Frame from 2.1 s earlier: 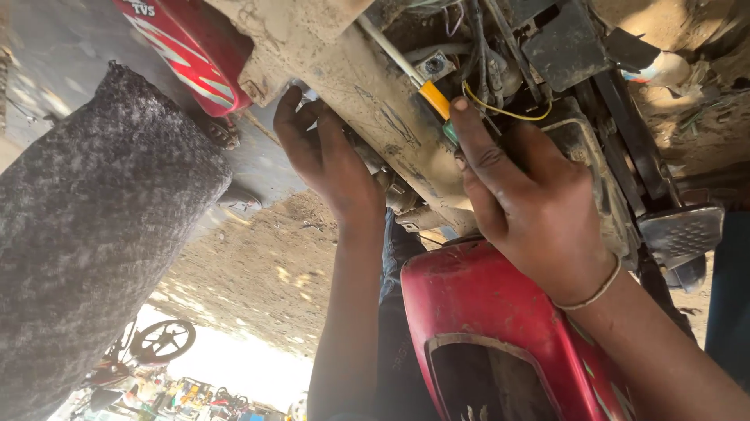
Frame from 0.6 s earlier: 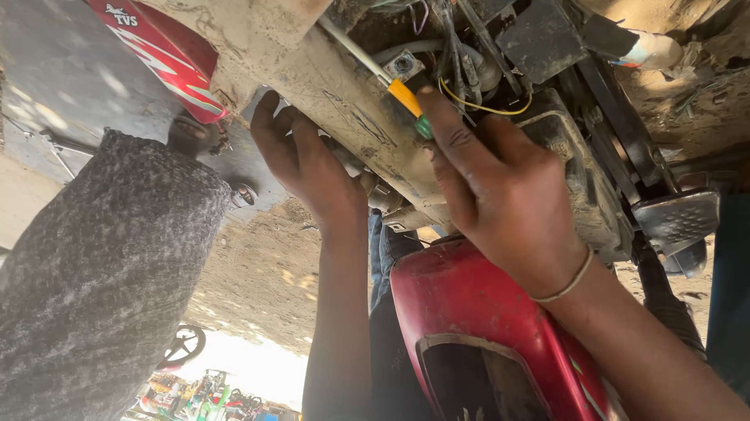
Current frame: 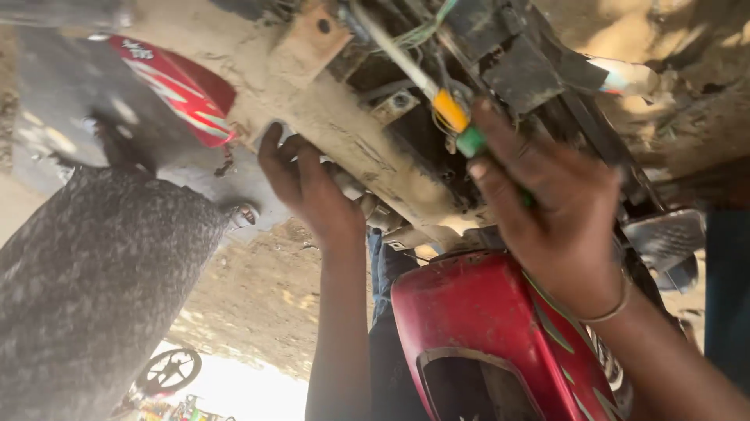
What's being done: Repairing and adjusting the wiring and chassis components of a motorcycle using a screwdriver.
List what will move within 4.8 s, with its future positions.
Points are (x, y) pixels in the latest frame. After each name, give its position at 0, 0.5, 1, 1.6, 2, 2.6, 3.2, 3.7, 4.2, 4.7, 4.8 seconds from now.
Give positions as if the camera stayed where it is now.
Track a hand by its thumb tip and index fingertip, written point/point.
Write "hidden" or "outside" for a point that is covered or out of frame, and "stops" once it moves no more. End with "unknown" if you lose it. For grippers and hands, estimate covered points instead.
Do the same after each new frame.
green and yellow screwdriver: (451, 112) (428, 102) (418, 91) (416, 45) (432, 112) (454, 97) (469, 90) (435, 110) (430, 94) (446, 79) (443, 74)
left hand: (307, 149)/(276, 125) (305, 145)/(278, 122) (322, 147)/(295, 128) (329, 157)/(296, 138) (325, 155)/(298, 135) (324, 161)/(299, 138) (324, 148)/(298, 129) (325, 150)/(302, 129) (323, 149)/(298, 127) stops
right hand: (490, 156)/(490, 111) (461, 174)/(450, 104) (479, 179)/(437, 95) (458, 127)/(439, 52) (465, 185)/(458, 108) (482, 160)/(478, 90) (498, 140)/(485, 80) (483, 159)/(465, 101) (472, 157)/(460, 91) (476, 144)/(467, 68) (477, 142)/(468, 66)

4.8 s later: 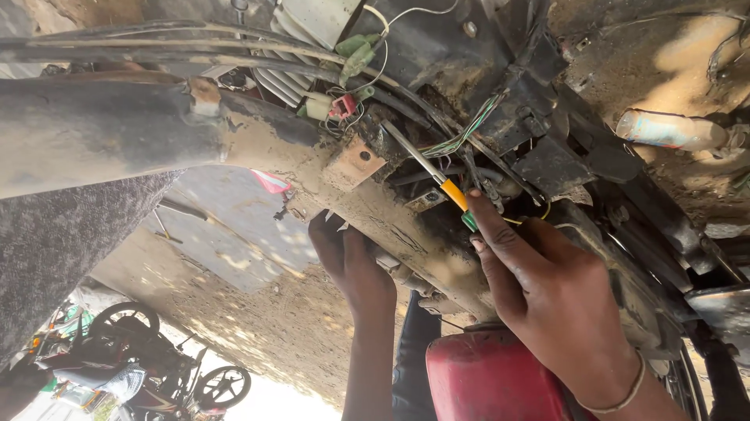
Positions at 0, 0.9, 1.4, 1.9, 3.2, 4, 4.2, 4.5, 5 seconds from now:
green and yellow screwdriver: (455, 195) (456, 190) (453, 190) (461, 198) (451, 185) (432, 170) (456, 198) (445, 174) (457, 213)
left hand: (350, 229)/(333, 206) (349, 224)/(330, 204) (349, 224)/(330, 205) (348, 228)/(330, 207) (348, 231)/(326, 204) (346, 230)/(330, 205) (345, 229)/(319, 204) stops
right hand: (483, 252)/(474, 196) (484, 242)/(477, 190) (483, 244)/(472, 192) (483, 243)/(476, 193) (469, 231)/(464, 189) (467, 219)/(450, 170) (488, 246)/(473, 198) (473, 225)/(465, 179) (483, 255)/(478, 207)

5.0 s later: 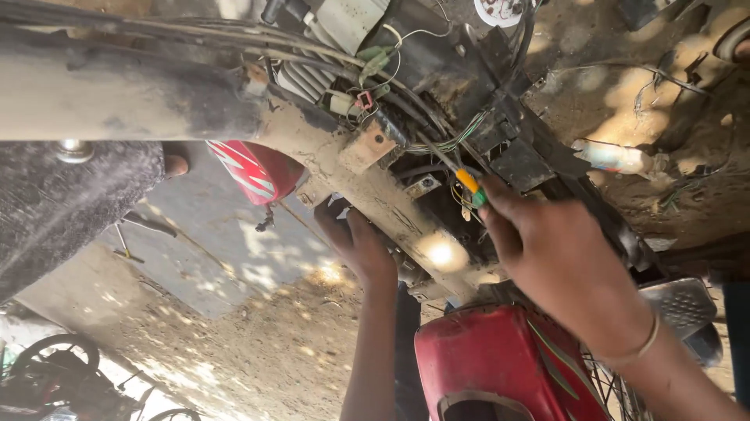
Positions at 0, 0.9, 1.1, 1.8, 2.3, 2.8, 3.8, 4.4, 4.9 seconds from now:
green and yellow screwdriver: (468, 181) (451, 161) (468, 198) (456, 190) (451, 178) (492, 200) (484, 246) (472, 244) (478, 230)
right hand: (490, 214)/(484, 176) (476, 206)/(469, 172) (486, 234)/(479, 195) (469, 230)/(467, 194) (470, 214)/(466, 176) (505, 249)/(510, 199) (515, 292)/(504, 255) (511, 293)/(485, 265) (508, 260)/(486, 241)

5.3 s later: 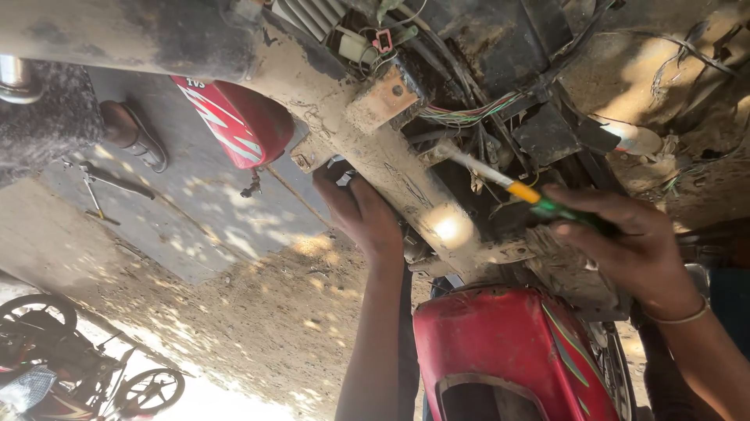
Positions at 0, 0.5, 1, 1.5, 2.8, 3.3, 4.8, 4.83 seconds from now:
green and yellow screwdriver: (525, 193) (524, 206) (525, 211) (518, 207) (491, 216) (515, 221) (549, 197) (574, 187)
right hand: (562, 234)/(557, 202) (563, 251)/(554, 217) (573, 261)/(550, 226) (583, 255)/(531, 224) (521, 257)/(525, 216) (542, 262)/(548, 226) (542, 257)/(547, 232) (545, 256)/(550, 231)

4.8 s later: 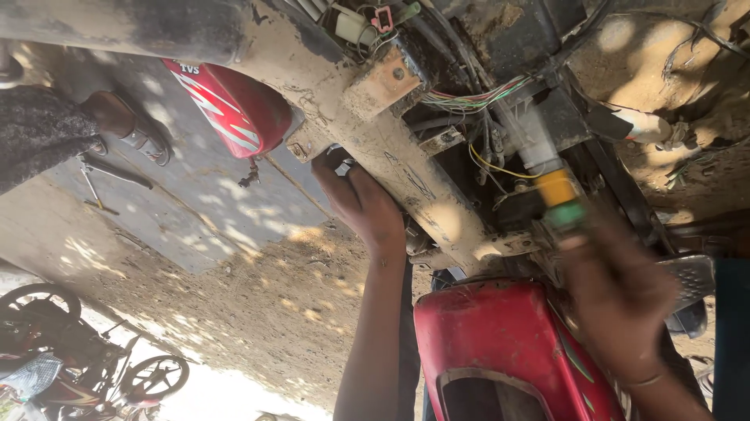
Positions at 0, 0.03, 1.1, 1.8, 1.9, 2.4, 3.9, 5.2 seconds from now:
green and yellow screwdriver: (555, 188) (583, 178) (540, 127) (611, 165) (613, 163) (604, 157) (644, 145) (564, 183)
right hand: (547, 251)/(554, 224) (551, 250)/(557, 223) (584, 170)/(588, 140) (630, 213)/(649, 183) (630, 212)/(651, 179) (625, 202)/(634, 167) (659, 210)/(673, 174) (582, 228)/(589, 196)

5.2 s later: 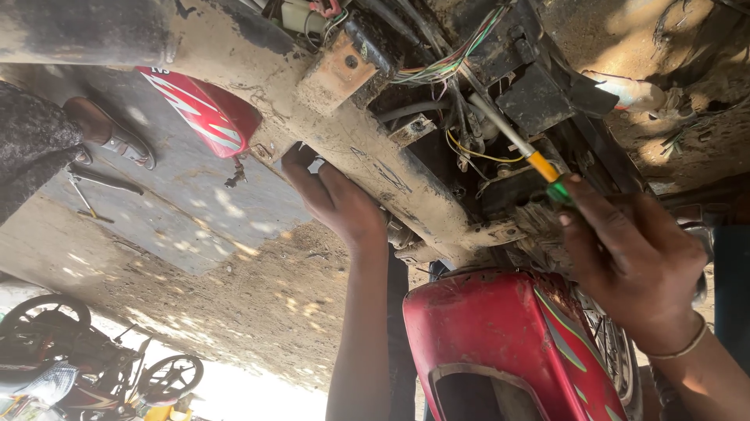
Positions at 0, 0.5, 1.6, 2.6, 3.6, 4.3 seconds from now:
green and yellow screwdriver: (544, 167) (517, 138) (514, 102) (531, 132) (529, 143) (569, 127)
right hand: (567, 215)/(570, 180) (536, 187)/(538, 143) (531, 123)/(542, 105) (564, 167)/(564, 145) (551, 206)/(544, 166) (588, 193)/(580, 148)

